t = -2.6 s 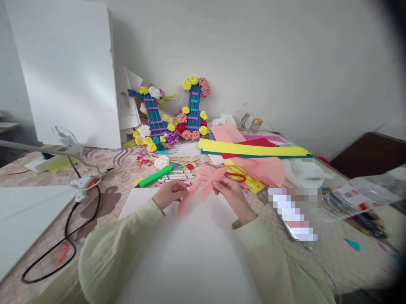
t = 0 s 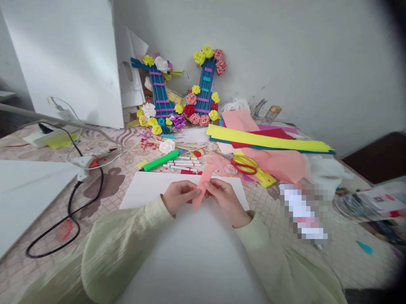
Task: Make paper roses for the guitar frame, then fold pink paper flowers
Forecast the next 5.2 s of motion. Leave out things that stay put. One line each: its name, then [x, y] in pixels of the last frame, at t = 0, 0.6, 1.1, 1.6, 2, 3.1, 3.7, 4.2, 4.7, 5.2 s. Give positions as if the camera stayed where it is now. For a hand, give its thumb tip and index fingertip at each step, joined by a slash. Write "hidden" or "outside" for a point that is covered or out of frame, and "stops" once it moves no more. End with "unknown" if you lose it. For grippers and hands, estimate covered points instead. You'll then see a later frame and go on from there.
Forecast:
pink paper petal strip: [202, 187] [197, 178] [199, 182] [201, 187] [205, 191] [192, 191] [185, 201] stops
left hand: [203, 190]/[200, 193] [197, 185]/[193, 187] [198, 187]/[194, 189] [201, 192]/[197, 192] [196, 193]/[197, 193] [185, 187]/[190, 184] [193, 184]/[192, 186] [193, 184]/[190, 190] stops
right hand: [206, 184]/[204, 189] [240, 192]/[239, 187] unknown

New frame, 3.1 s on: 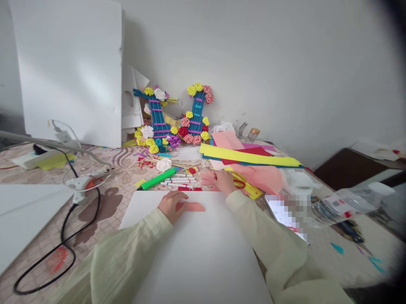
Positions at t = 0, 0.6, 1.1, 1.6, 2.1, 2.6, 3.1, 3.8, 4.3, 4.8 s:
pink paper petal strip: [192, 207] [189, 215] stops
pink paper petal strip: hidden [195, 188] [195, 190] [194, 191] [195, 191] [188, 187] [174, 177] [179, 181] [190, 196] [188, 193]
pink paper petal strip: hidden hidden hidden hidden [211, 178] [197, 181] [191, 187] [194, 185] [197, 204] [194, 202]
left hand: [184, 203]/[188, 200] [193, 199]/[191, 201] [193, 200]/[189, 206] [192, 201]/[189, 205] [193, 201]/[189, 206] [188, 196]/[186, 199] [176, 186]/[178, 188] [182, 190]/[179, 192] [191, 198]/[190, 200] [183, 194]/[185, 196]
right hand: [214, 178]/[213, 178] [200, 186]/[197, 185] [215, 190]/[215, 192] [217, 189]/[211, 179] [214, 179]/[215, 179] [200, 187]/[195, 178] [203, 188]/[201, 193] [201, 179]/[200, 181] [198, 200]/[195, 200] [198, 195]/[197, 200]

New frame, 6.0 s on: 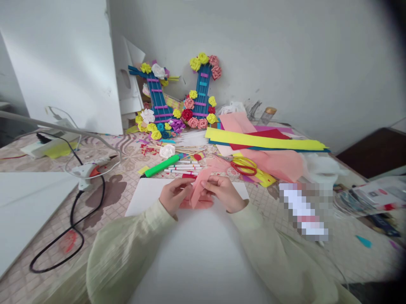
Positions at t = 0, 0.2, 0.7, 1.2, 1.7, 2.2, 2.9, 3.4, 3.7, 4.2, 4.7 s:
pink paper petal strip: [198, 187] [199, 188] [198, 186] [200, 186] [200, 186] [201, 189] [200, 180] [199, 179] [198, 180] stops
left hand: [191, 187]/[194, 181] [193, 188]/[196, 183] [194, 189]/[192, 183] [196, 192]/[195, 187] [198, 193]/[196, 191] [197, 190]/[194, 192] [196, 190]/[193, 183] [194, 188]/[191, 181] [193, 186]/[189, 180] [190, 184]/[188, 179] [188, 183]/[186, 177]
right hand: [202, 183]/[202, 185] [202, 183]/[201, 185] [201, 185]/[198, 184] [203, 182]/[199, 184] [202, 183]/[200, 183] [201, 183]/[202, 186] [208, 177]/[208, 174] [211, 174]/[211, 168] [210, 175]/[210, 169] [210, 176]/[211, 173] [207, 182]/[206, 175]

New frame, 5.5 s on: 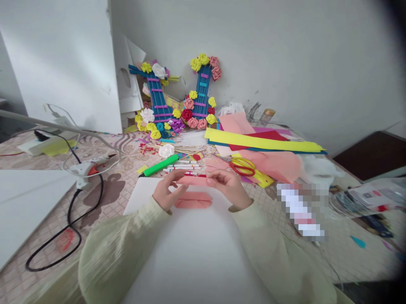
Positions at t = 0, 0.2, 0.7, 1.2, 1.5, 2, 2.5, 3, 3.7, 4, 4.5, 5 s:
pink paper petal strip: [193, 181] [200, 180] [214, 178] [212, 180] [211, 181] [202, 200] hidden hidden hidden hidden hidden hidden
left hand: [187, 185]/[187, 175] [186, 186]/[187, 177] [188, 210]/[191, 202] [188, 198]/[193, 196] [189, 195]/[192, 196] [187, 201]/[186, 200] [193, 196]/[190, 197] [197, 202]/[193, 199] [191, 201]/[194, 201] [190, 202]/[192, 200] [188, 211]/[192, 206] [189, 206]/[198, 198]
right hand: [208, 181]/[208, 180] [214, 181]/[214, 180] [226, 180]/[226, 180] [226, 181]/[226, 180] [224, 183]/[225, 182] [217, 195]/[216, 195] [207, 197]/[204, 197] [205, 198]/[201, 197] [203, 199]/[201, 198] [201, 202]/[199, 196] [204, 207]/[199, 200] [201, 208]/[198, 201]

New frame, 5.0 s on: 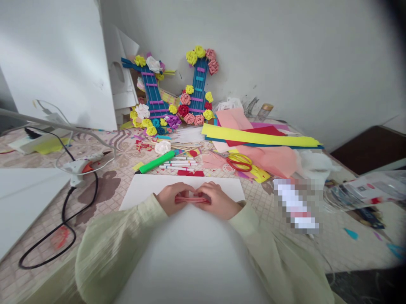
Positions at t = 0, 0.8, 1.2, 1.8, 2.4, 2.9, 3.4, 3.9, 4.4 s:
pink paper petal strip: [192, 199] [197, 194] [194, 193] [193, 192] [194, 191] [194, 191] [194, 193] [194, 196] [197, 194]
left hand: [185, 202]/[193, 194] [187, 194]/[195, 191] [188, 196]/[193, 193] [185, 194]/[188, 192] stops
right hand: [197, 204]/[194, 197] [198, 197]/[196, 192] [199, 194]/[198, 194] [199, 193]/[198, 191] [203, 193]/[201, 189] [204, 191]/[198, 188] [205, 191]/[200, 191] [203, 195]/[199, 192] [206, 189]/[200, 188]

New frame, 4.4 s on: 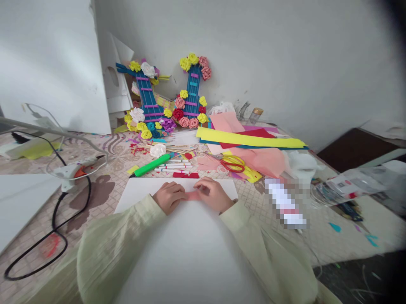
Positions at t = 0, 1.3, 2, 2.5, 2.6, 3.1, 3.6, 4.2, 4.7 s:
pink paper petal strip: hidden [205, 161] [214, 195] [214, 195] [214, 195] [214, 195] [214, 195] [219, 199] [215, 171]
pink paper petal strip: hidden hidden hidden hidden hidden [214, 151] [234, 174] [286, 192] [241, 179]
left hand: [179, 197]/[187, 201] [177, 199]/[186, 201] [177, 200]/[186, 202] [177, 200]/[186, 202] [177, 201]/[186, 201] [178, 201]/[186, 202] [180, 193]/[187, 194] [222, 204]/[216, 195] [215, 169]/[207, 168]
right hand: [200, 190]/[195, 189] [208, 153]/[207, 154] [208, 168]/[206, 167] [208, 168]/[202, 164] [207, 166]/[201, 161] [217, 150]/[214, 154] [236, 176]/[237, 177] [289, 195]/[289, 195] [245, 181]/[240, 184]

